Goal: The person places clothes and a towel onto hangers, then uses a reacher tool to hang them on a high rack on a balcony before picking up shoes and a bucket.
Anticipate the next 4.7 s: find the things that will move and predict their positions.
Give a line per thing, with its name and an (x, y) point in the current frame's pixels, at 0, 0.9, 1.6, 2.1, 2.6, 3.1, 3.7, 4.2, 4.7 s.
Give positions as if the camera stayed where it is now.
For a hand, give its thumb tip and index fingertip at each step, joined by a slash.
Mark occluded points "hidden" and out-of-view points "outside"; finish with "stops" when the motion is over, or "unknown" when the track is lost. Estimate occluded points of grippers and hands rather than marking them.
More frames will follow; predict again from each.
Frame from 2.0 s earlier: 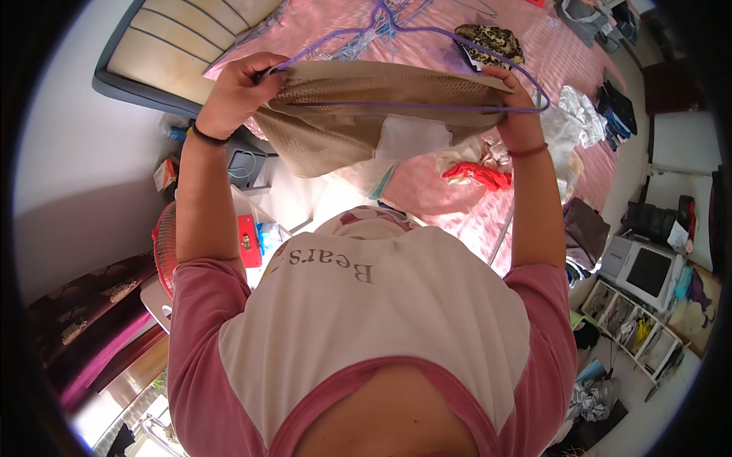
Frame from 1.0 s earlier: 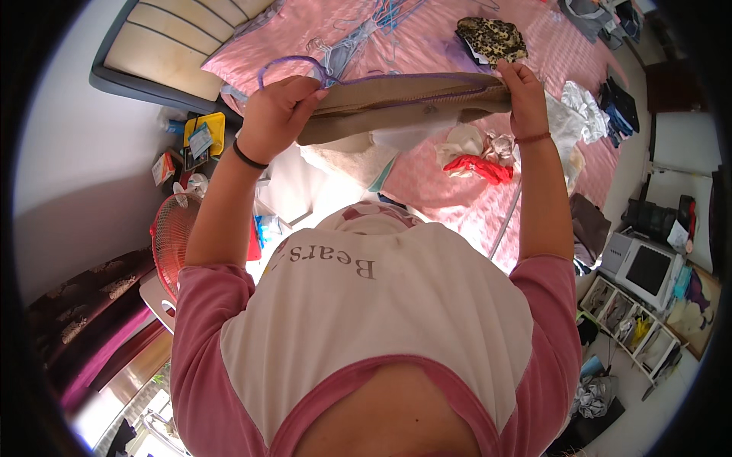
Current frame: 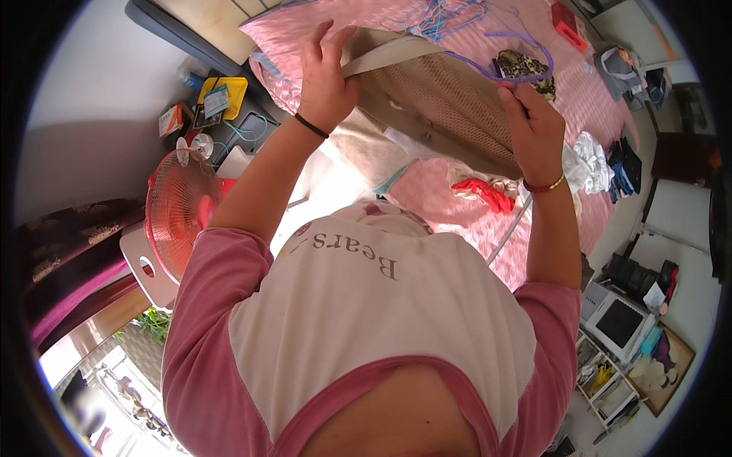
tan mesh underwear: (435, 103) (361, 160) (390, 132) stops
purple hanger: (486, 71) (374, 142) (396, 118) stops
red underwear: (485, 193) (485, 193) (485, 193) (485, 193) (485, 193) (485, 193) (493, 195) (484, 136) (448, 86)
light blue hanger: hidden hidden hidden hidden (430, 40) (481, 208) (503, 187) (529, 162) (564, 116)
left hand: (348, 69)/(355, 36) (310, 181)/(306, 176) (405, 94)/(402, 88) (401, 36)/(407, 43) (415, 55)/(408, 62) (449, 158)/(461, 150) (375, 156)/(383, 152) (451, 164)/(457, 128) (357, 46)/(379, 42)
right hand: (506, 92)/(504, 88) (383, 134)/(382, 142) (450, 113)/(454, 119) (462, 108)/(458, 119) (459, 104)/(468, 102) (474, 190)/(475, 195) (499, 206)/(505, 206) (512, 142)/(528, 135) (566, 106)/(574, 112)

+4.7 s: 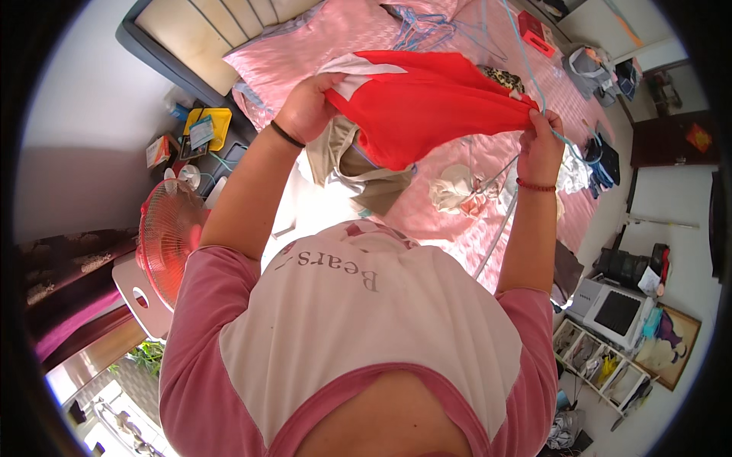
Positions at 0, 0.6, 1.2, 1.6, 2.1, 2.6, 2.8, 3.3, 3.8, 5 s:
red underwear: (423, 105) (426, 84) (448, 131) (451, 116) (440, 116) (451, 128) (452, 140) (413, 151) (378, 140) (432, 131)
light blue hanger: (532, 120) (507, 136) (462, 125) (475, 128) (520, 100) (532, 122) (493, 115) (500, 122) (494, 170) (515, 127)
left hand: (339, 74)/(358, 69) (362, 38)/(375, 21) (437, 121)/(431, 95) (444, 107)/(443, 99) (373, 95)/(381, 86) (370, 112)/(374, 108) (426, 123)/(425, 100) (442, 119)/(447, 111) (383, 106)/(375, 104) (433, 85)/(428, 78)
right hand: (534, 111)/(541, 115) (522, 124)/(528, 133) (464, 83)/(461, 81) (488, 88)/(481, 76) (514, 93)/(512, 96) (533, 112)/(529, 115) (485, 107)/(482, 112) (514, 115)/(508, 110) (520, 174)/(509, 168) (464, 175)/(476, 167)

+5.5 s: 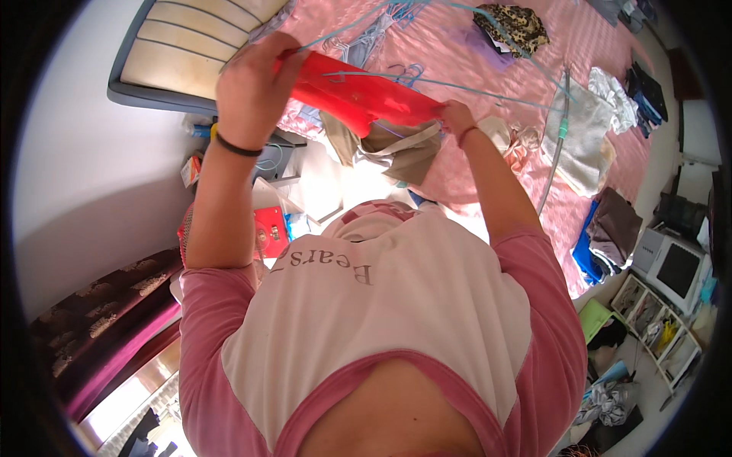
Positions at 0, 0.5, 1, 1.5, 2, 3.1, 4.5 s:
tan mesh underwear: (387, 146) (387, 146) (387, 146) (387, 146) (387, 146) (387, 146) (407, 121)
red underwear: (360, 94) (393, 92) (394, 99) (397, 95) (404, 100) (376, 148) (318, 213)
light blue hanger: (429, 46) (408, 54) (403, 56) (397, 62) (398, 69) (387, 125) (376, 183)
bunch of hangers with towels: (401, 90) (401, 90) (401, 90) (401, 90) (401, 90) (401, 90) (375, 186)
left hand: (299, 53)/(293, 47) (291, 80)/(289, 76) (289, 84)/(284, 80) (287, 96)/(284, 92) (287, 100)/(286, 93) (337, 159)/(337, 142) (346, 182)/(345, 179)
right hand: (436, 109)/(436, 108) (515, 76)/(514, 76) (509, 80)/(502, 77) (513, 72)/(507, 70) (525, 76)/(517, 73) (394, 114)/(394, 118) (473, 150)/(475, 143)

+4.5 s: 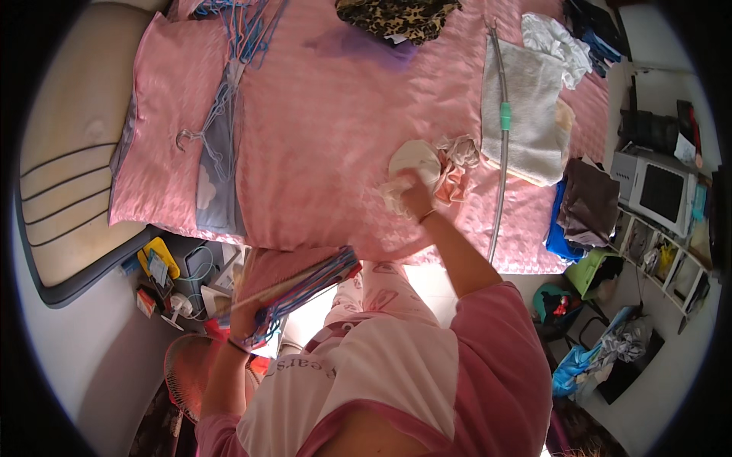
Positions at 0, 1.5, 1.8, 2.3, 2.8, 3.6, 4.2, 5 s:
tan mesh underwear: (286, 286) outside outside hidden hidden hidden outside outside
red underwear: (261, 361) (364, 435) (395, 446) outside outside outside outside outside
light blue hanger: (300, 297) hidden (396, 450) outside outside outside outside outside
metal reacher pole with green grips: (504, 131) (205, 406) (288, 450) (292, 441) outside outside outside outside
bunch of hangers with towels: (303, 286) (365, 430) (378, 447) outside outside outside outside outside
left hand: (270, 314)/(267, 308) (378, 440)/(375, 437) (393, 451)/(393, 448) outside outside outside outside outside
right hand: (397, 198)/(397, 185) (308, 368)/(319, 364) (339, 411)/(342, 407) (324, 409)/(324, 408) (307, 435)/(306, 434) (315, 443)/(313, 441) outside outside

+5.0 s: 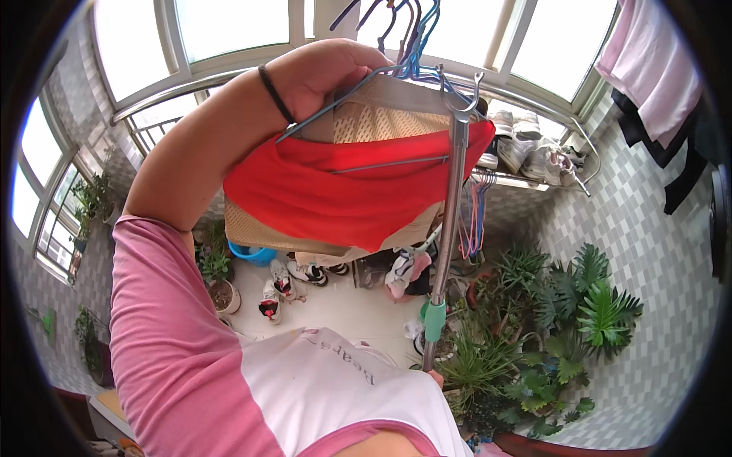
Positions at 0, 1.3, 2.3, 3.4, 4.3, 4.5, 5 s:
tan mesh underwear: (372, 120) (432, 70) (346, 150) (393, 116) (412, 109) (421, 101) (389, 66)
purple hanger: hidden hidden hidden (415, 51) (431, 45) (446, 35) hidden
red underwear: (355, 189) (396, 141) (407, 134) hidden hidden hidden hidden
light blue hanger: (389, 97) (443, 55) (472, 57) hidden hidden hidden hidden
metal reacher pole with green grips: (441, 268) hidden (494, 220) hidden (670, 57) (675, 75) (490, 144)
bunch of hangers with towels: (395, 242) (399, 202) (406, 206) (394, 195) (428, 181) (438, 165) (390, 146)
left hand: (391, 67)/(394, 80) (444, 26)/(447, 36) (448, 31)/(449, 40) (392, 56)/(396, 59) (407, 50)/(411, 55) (426, 36)/(427, 43) outside

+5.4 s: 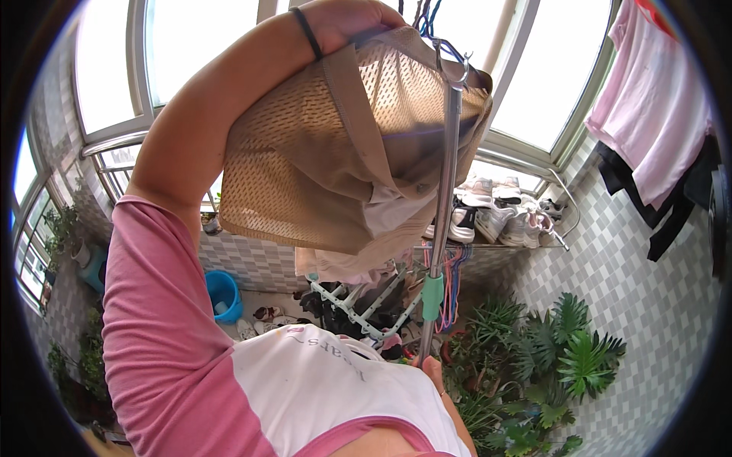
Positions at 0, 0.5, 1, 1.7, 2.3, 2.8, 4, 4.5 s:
tan mesh underwear: (349, 149) (362, 160) (395, 146) (368, 151) (463, 139) hidden hidden hidden
purple hanger: hidden hidden (449, 44) (428, 39) outside hidden hidden hidden
metal reacher pole with green grips: (439, 240) (448, 241) (484, 231) (466, 229) (545, 235) (642, 153) (659, 67) (641, 115)
bunch of hangers with towels: (349, 260) (361, 271) (346, 261) (330, 263) (311, 264) (332, 204) (326, 203) (334, 212)
left hand: (401, 30)/(407, 44) (410, 36)/(417, 50) (399, 33)/(406, 46) (396, 44)/(396, 59) (388, 68)/(380, 83) (353, 76)/(344, 92) (326, 81)/(320, 100) (351, 78)/(349, 100)
right hand: (429, 357)/(413, 367) (435, 357)/(421, 366) (450, 352)/(432, 361) (444, 347)/(429, 355) (486, 342)/(470, 342) (619, 203)/(605, 207) (663, 46)/(656, 59) (644, 109)/(633, 119)

